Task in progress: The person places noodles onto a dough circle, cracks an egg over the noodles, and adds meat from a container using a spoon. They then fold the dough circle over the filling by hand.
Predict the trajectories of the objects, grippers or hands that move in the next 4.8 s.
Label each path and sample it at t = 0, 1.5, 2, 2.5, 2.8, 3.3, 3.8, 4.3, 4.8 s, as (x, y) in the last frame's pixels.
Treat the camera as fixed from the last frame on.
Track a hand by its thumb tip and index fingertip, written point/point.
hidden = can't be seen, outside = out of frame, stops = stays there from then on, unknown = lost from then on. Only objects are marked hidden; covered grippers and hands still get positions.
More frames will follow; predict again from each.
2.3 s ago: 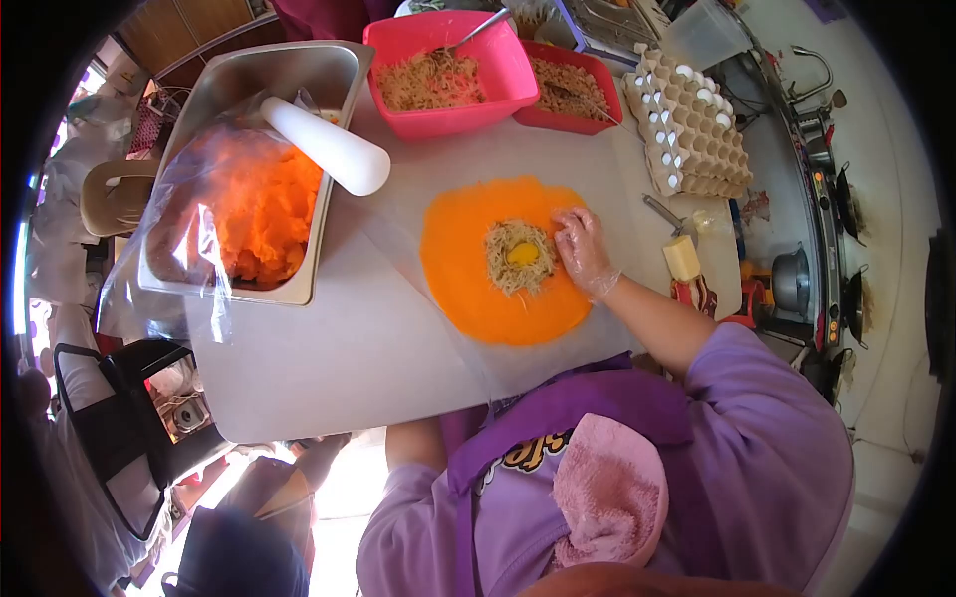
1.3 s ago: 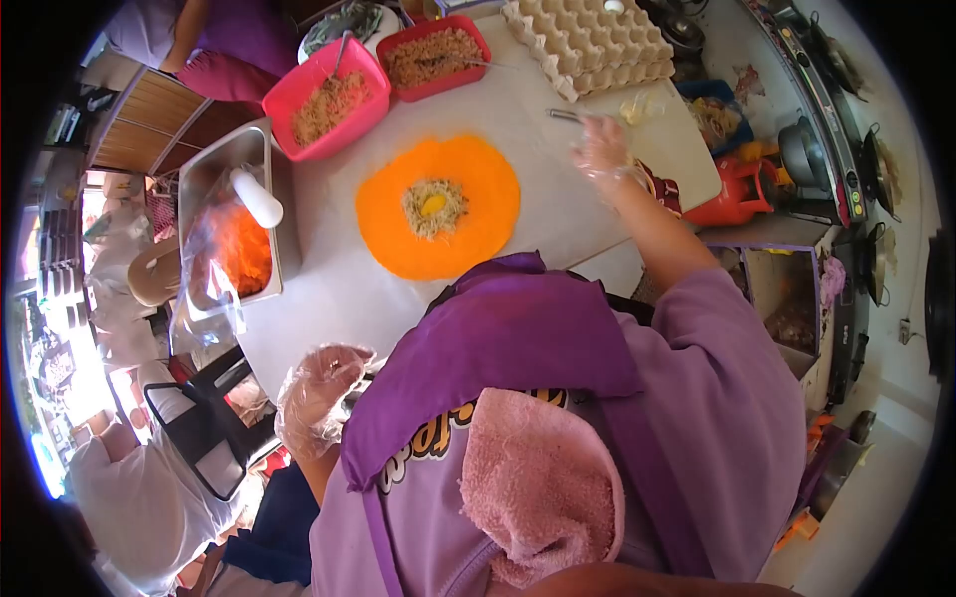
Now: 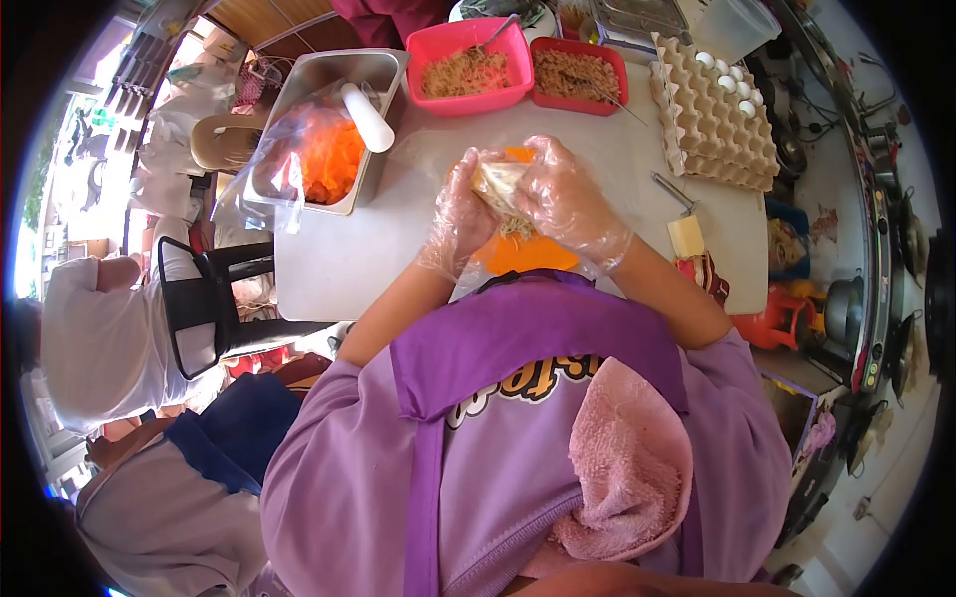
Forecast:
foil-wrapped cheese piece: (497, 182) (498, 201) (490, 191) (460, 199) (445, 214) (449, 216) (445, 218) (454, 210) (481, 198)
left hand: (467, 153)/(503, 153) (481, 178)/(488, 183) (459, 170)/(475, 173) (434, 179)/(455, 178) (418, 194)/(442, 192) (418, 199)/(437, 197) (412, 201)/(427, 200) (420, 194)/(446, 191) (435, 179)/(471, 173)
right hand: (515, 194)/(510, 173) (492, 210)/(497, 201) (512, 170)/(512, 177) (540, 172)/(535, 172) (533, 189)/(530, 191) (508, 208)/(507, 204) (498, 172)/(501, 170) (521, 201)/(524, 204) (462, 207)/(461, 180)

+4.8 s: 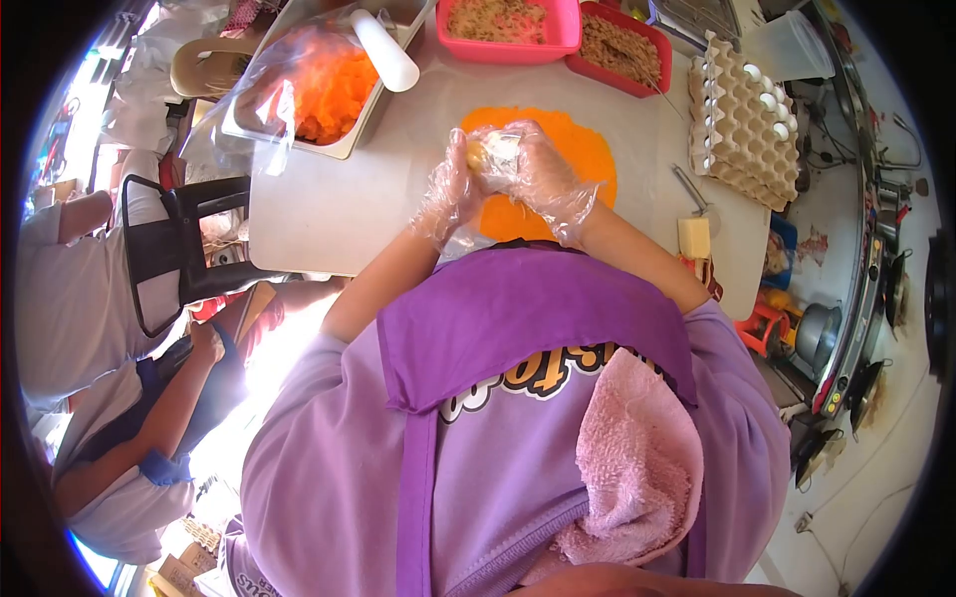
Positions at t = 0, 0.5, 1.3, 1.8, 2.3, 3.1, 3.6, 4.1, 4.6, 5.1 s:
foil-wrapped cheese piece: (491, 155) (499, 166) (507, 161) (513, 158) (517, 163) (476, 148) (486, 145) (644, 174) (689, 189) (689, 189)
metal meat spoon: (648, 81) (648, 81) (648, 81) (648, 81) (648, 81) (648, 81) (648, 81) (648, 81) (648, 81) (668, 58)
left hand: (456, 131)/(497, 131) (476, 142)/(504, 159) (478, 145)/(497, 150) (489, 144)/(491, 157) (492, 146)/(481, 152) (442, 132)/(459, 149) (448, 131)/(473, 143) (514, 157)/(505, 137) (441, 159)/(439, 143) (440, 163)/(441, 143)
right hand: (485, 170)/(486, 138) (484, 186)/(490, 172) (488, 183)/(491, 172) (497, 152)/(482, 161) (496, 176)/(490, 156) (561, 177)/(548, 160) (549, 162)/(539, 154) (652, 177)/(649, 180) (693, 120)/(688, 97) (685, 83)/(680, 70)

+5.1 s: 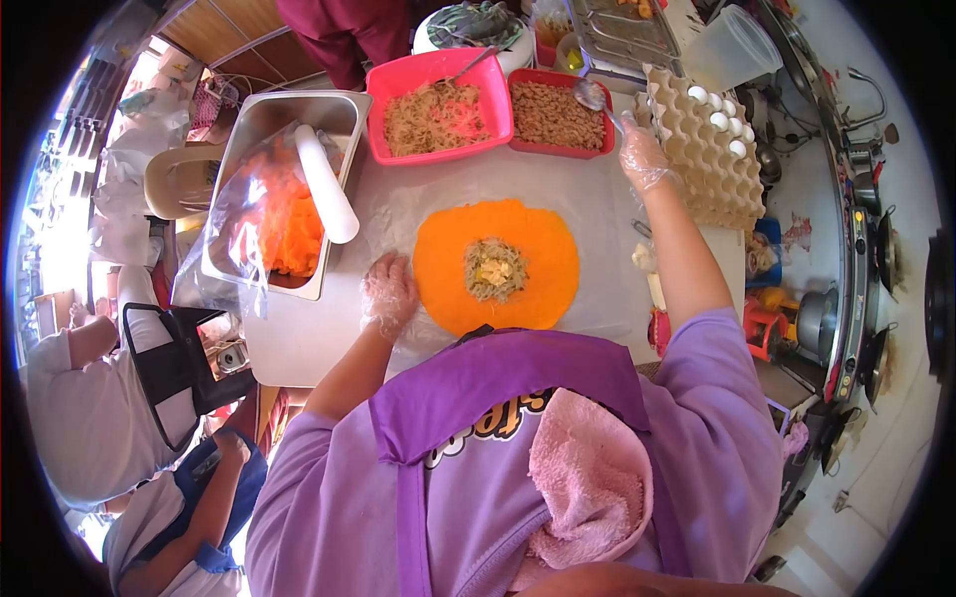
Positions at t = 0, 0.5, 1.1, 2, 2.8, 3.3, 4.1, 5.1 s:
metal meat spoon: (606, 112) (574, 124) (564, 135) (576, 128) (558, 189) (530, 259) (524, 258) (577, 136)
right hand: (628, 135)/(621, 121) (593, 141)/(581, 128) (574, 148)/(564, 136) (603, 145)/(592, 138) (593, 214)/(581, 202) (563, 277)/(548, 262) (576, 273)/(546, 256) (593, 158)/(583, 146)

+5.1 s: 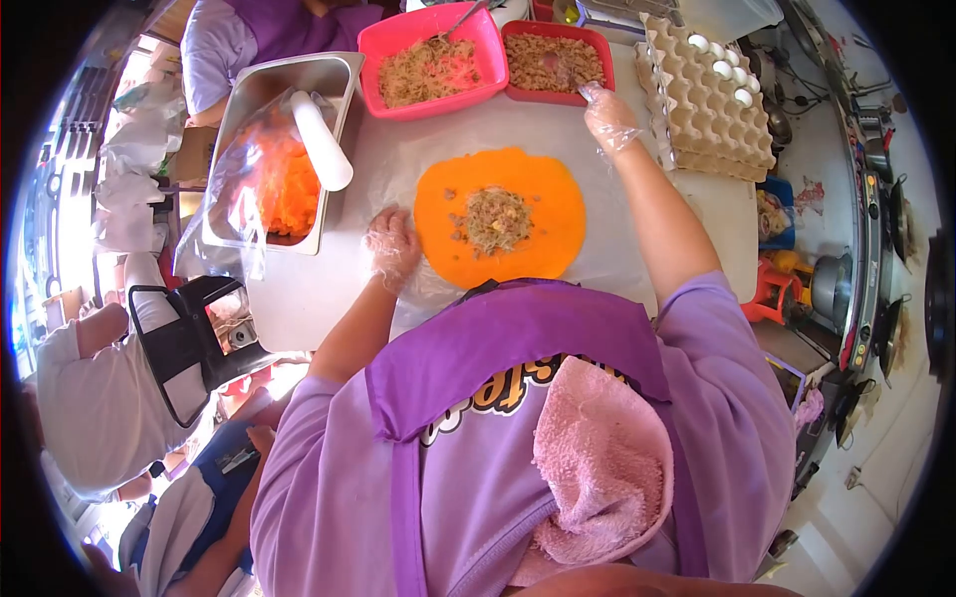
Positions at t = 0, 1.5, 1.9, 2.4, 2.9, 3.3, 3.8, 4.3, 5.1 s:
metal meat spoon: (575, 81) (576, 83) (568, 81) (570, 92) (526, 205) (526, 211) (584, 101) (595, 93) (595, 93)
left hand: (406, 229)/(402, 209) (407, 230)/(403, 211) (407, 232)/(403, 211) (407, 230)/(403, 213) (406, 231)/(402, 212) (407, 230)/(403, 212) (407, 230)/(403, 211) (442, 255)/(442, 220) (467, 235)/(465, 221)
right hand: (593, 103)/(582, 91) (585, 97)/(578, 89) (587, 96)/(574, 85) (604, 114)/(591, 99) (569, 216)/(551, 200) (580, 225)/(549, 211) (610, 131)/(603, 118) (551, 164)/(540, 150) (549, 189)/(542, 176)

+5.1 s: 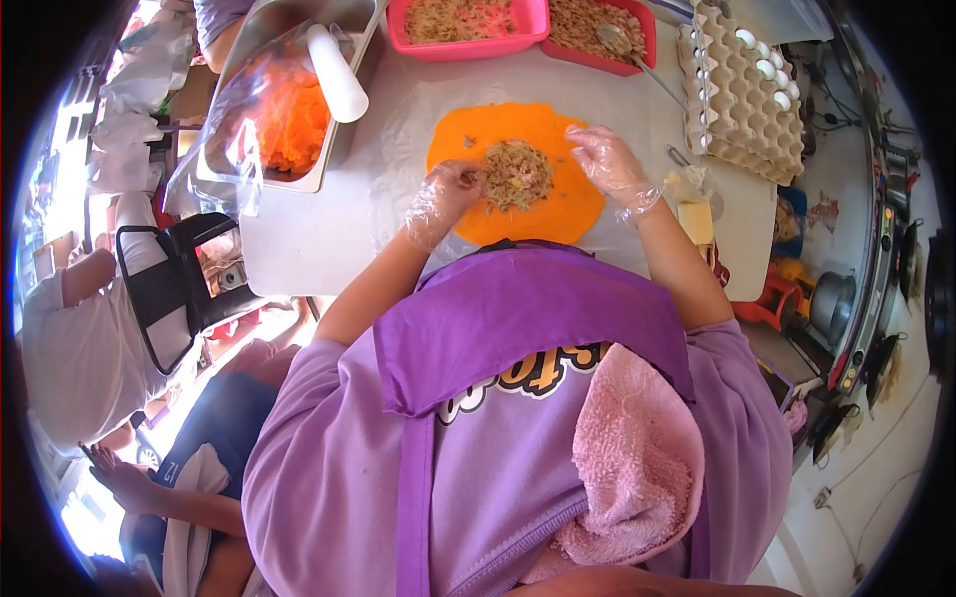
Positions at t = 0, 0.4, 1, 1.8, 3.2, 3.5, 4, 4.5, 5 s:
left hand: (483, 187)/(483, 172) (503, 194)/(507, 184) (468, 150)/(475, 145) (499, 224)/(503, 210) (467, 165)/(471, 152) (468, 172)/(458, 147) (506, 200)/(484, 138) (512, 208)/(515, 140) (519, 202)/(521, 140)
right hand: (577, 151)/(570, 137) (577, 158)/(568, 143) (559, 161)/(555, 155) (557, 201)/(554, 192) (511, 218)/(503, 212) (522, 190)/(510, 179) (530, 182)/(531, 120) (523, 200)/(514, 142) (517, 201)/(515, 147)

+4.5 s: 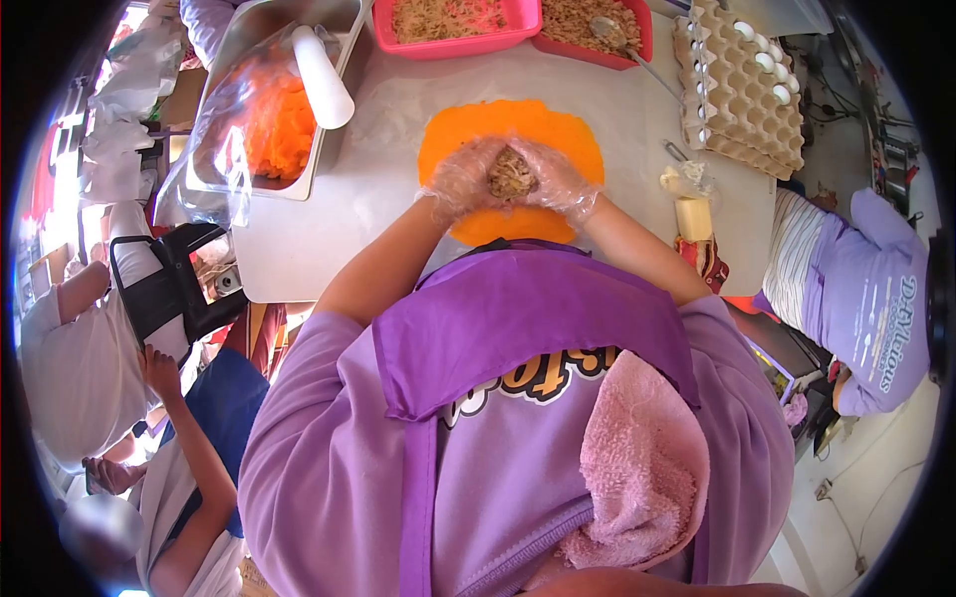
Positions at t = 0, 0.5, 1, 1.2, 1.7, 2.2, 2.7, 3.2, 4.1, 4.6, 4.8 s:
left hand: (507, 209)/(508, 139) (513, 202)/(515, 139) (480, 210)/(478, 174) (496, 232)/(496, 218) (505, 192)/(504, 188) (498, 180)/(495, 150) (496, 209)/(494, 133) (498, 225)/(505, 149) (424, 136)/(503, 134) (426, 185)/(459, 179) (425, 243)/(435, 230)
right hand: (518, 200)/(507, 141) (511, 201)/(508, 146) (544, 170)/(550, 134) (528, 190)/(527, 186) (570, 164)/(564, 154) (509, 190)/(496, 161) (514, 204)/(518, 142) (506, 210)/(507, 157) (521, 174)/(520, 146) (532, 181)/(525, 164) (530, 181)/(517, 165)

